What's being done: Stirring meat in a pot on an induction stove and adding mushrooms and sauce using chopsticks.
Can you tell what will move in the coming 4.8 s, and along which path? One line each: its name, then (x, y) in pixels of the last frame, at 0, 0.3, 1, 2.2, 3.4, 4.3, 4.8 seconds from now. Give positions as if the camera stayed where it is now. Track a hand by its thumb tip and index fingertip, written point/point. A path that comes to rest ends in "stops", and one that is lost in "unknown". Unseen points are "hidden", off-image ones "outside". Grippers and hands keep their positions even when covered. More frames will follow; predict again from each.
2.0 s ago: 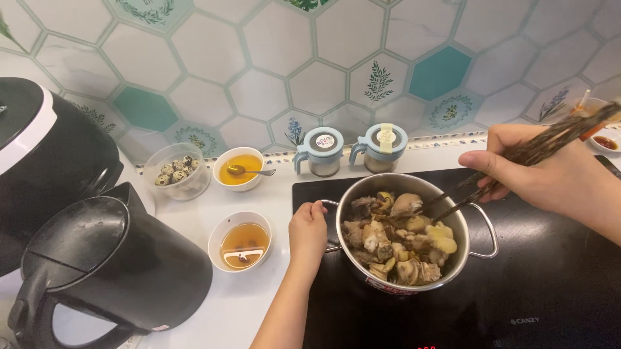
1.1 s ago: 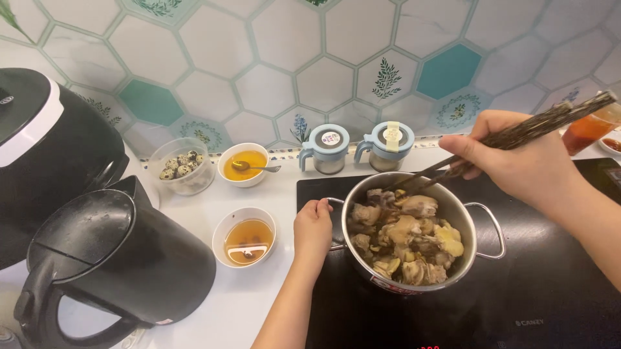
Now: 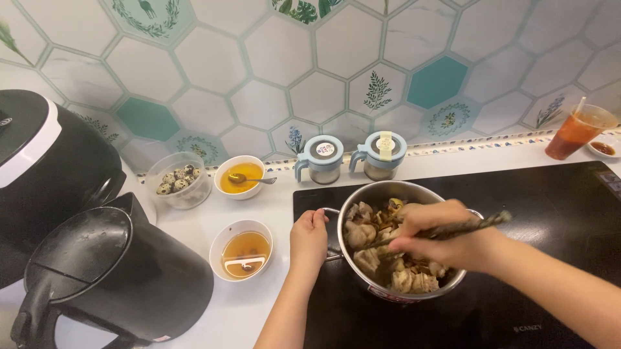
pair of long dark wooden chopsticks: (437, 234) (492, 184) (483, 224) (489, 193) (481, 212) (456, 293) (495, 200)
right hand: (397, 253)/(417, 246) (449, 183)/(453, 194) (437, 218)/(448, 227) (448, 177)/(472, 204) (450, 218)/(457, 219) (415, 303)/(437, 293) (456, 197)/(469, 206)

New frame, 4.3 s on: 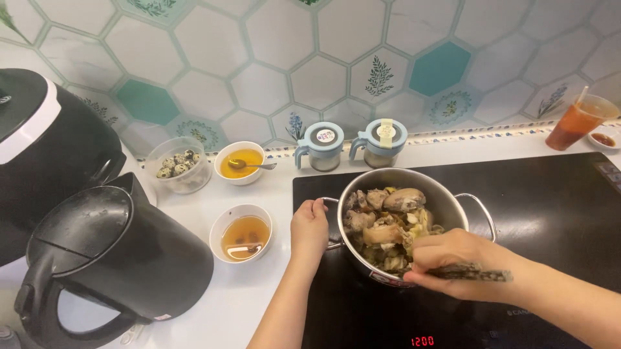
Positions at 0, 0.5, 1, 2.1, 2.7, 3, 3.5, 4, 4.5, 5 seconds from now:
pair of long dark wooden chopsticks: (451, 272) (491, 181) (508, 179) (456, 220) (449, 195) (512, 175) (521, 193) (457, 170) (478, 180) (524, 179)
right hand: (411, 282)/(433, 273) (453, 179)/(465, 188) (470, 174)/(472, 181) (417, 228)/(431, 219) (421, 191)/(427, 193) (477, 177)/(483, 183) (489, 185)/(497, 192) (412, 168)/(418, 177) (434, 177)/(445, 188) (495, 167)/(504, 184)

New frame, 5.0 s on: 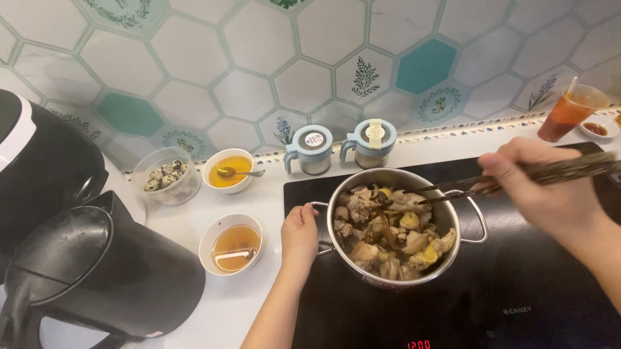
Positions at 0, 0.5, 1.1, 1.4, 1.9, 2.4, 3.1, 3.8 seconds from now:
pair of long dark wooden chopsticks: (514, 178) (499, 191) (500, 188) (467, 201) (506, 200) (543, 204) (337, 262) (222, 241)
left hand: (308, 205)/(314, 217) (307, 204)/(313, 217) (304, 203)/(311, 215) (305, 205)/(311, 219) (304, 205)/(311, 216) (305, 205)/(311, 217) (312, 217)/(328, 230) (228, 240)/(222, 221)
right hand: (483, 167)/(494, 184) (464, 195)/(469, 199) (463, 178)/(457, 189) (432, 198)/(427, 205) (461, 194)/(475, 199) (501, 187)/(519, 205) (368, 309)/(371, 291) (483, 219)/(475, 212)

